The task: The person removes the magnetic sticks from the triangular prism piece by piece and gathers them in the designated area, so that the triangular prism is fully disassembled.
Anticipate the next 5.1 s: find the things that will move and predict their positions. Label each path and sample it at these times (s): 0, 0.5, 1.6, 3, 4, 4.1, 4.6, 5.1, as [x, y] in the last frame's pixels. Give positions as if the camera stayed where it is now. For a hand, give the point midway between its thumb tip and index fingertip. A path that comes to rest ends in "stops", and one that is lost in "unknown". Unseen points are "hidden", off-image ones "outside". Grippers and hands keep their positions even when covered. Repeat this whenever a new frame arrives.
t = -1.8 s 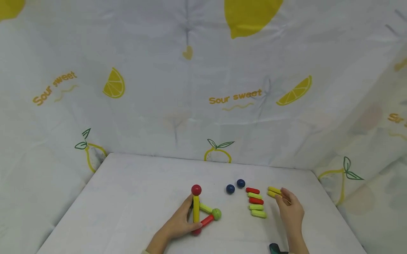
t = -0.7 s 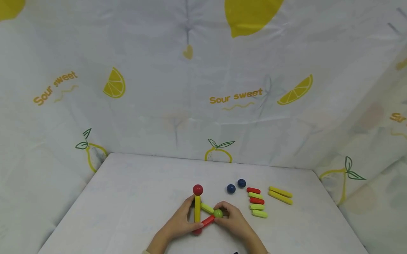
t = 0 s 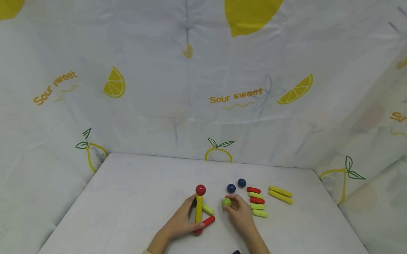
green magnetic ball: [227, 202] [238, 196] stops
red magnetic ball: [201, 190] [201, 190] [201, 190] [206, 185] [224, 196] stops
right hand: [229, 202] [243, 195] [219, 190] [211, 184] [228, 195] [228, 194] [215, 196] [204, 196]

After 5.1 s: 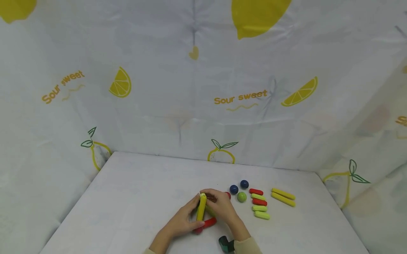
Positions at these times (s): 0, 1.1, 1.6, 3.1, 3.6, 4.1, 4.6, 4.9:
short lime-green magnetic stick: [202, 195] [241, 205] [266, 221] stops
long yellow magnetic stick: [202, 209] [202, 209] [202, 209] [201, 209] [203, 211] [213, 204] [259, 199] [284, 203]
right hand: [206, 196] [245, 204] [270, 219] [208, 199] [208, 205] [225, 199] [273, 197] [298, 202]

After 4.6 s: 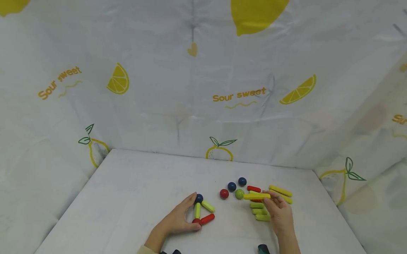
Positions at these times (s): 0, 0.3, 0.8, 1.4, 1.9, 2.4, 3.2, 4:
long yellow magnetic stick: [257, 196] [281, 200] [281, 203] stops
right hand: [270, 194] [294, 199] [297, 204] [302, 207] [245, 201] [215, 206] stops

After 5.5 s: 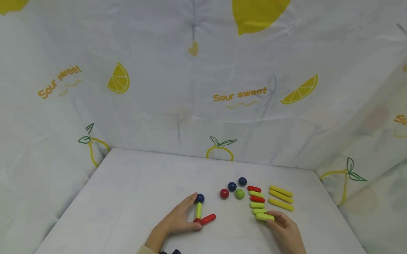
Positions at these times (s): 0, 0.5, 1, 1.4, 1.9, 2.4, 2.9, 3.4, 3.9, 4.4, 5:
short red magnetic stick: [209, 219] [209, 219] [209, 219] [209, 219] [209, 219] [209, 219] [210, 221] [209, 222] [223, 215] [264, 224] [271, 228]
dark blue magnetic ball: [200, 198] [200, 198] [200, 198] [200, 198] [200, 198] [200, 198] [200, 198] [201, 198] [200, 195] [202, 189] [206, 192]
short lime-green magnetic stick: [199, 210] [199, 210] [199, 210] [199, 210] [199, 210] [199, 210] [199, 210] [199, 210] [197, 207] [198, 200] [200, 200]
red magnetic ball: [198, 223] [198, 223] [198, 223] [198, 223] [198, 223] [198, 223] [198, 223] [197, 223] [194, 219] [193, 210] [193, 210]
right hand: [270, 215] [274, 221] [277, 218] [264, 208] [224, 209] [215, 218] [215, 219] [215, 220] [228, 214] [269, 224] [276, 227]

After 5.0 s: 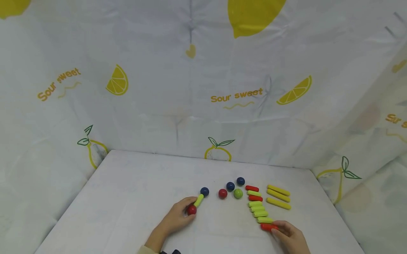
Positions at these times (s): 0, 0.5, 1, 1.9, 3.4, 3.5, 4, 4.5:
dark blue magnetic ball: [205, 192] [210, 202] [211, 206] [211, 206] [231, 204] stops
short lime-green magnetic stick: [198, 200] [199, 206] [200, 208] stops
right hand: [274, 226] [279, 223] [239, 215] [214, 206] [233, 203] [235, 203] [237, 201] [212, 208]

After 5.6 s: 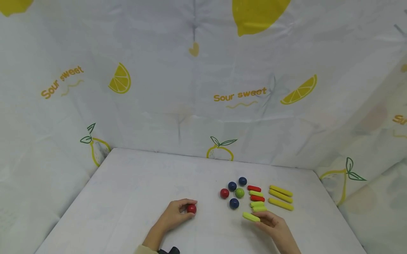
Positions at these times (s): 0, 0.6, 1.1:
short lime-green magnetic stick: [251, 217] [271, 233] [271, 233]
right hand: [257, 218] [276, 235] [281, 229]

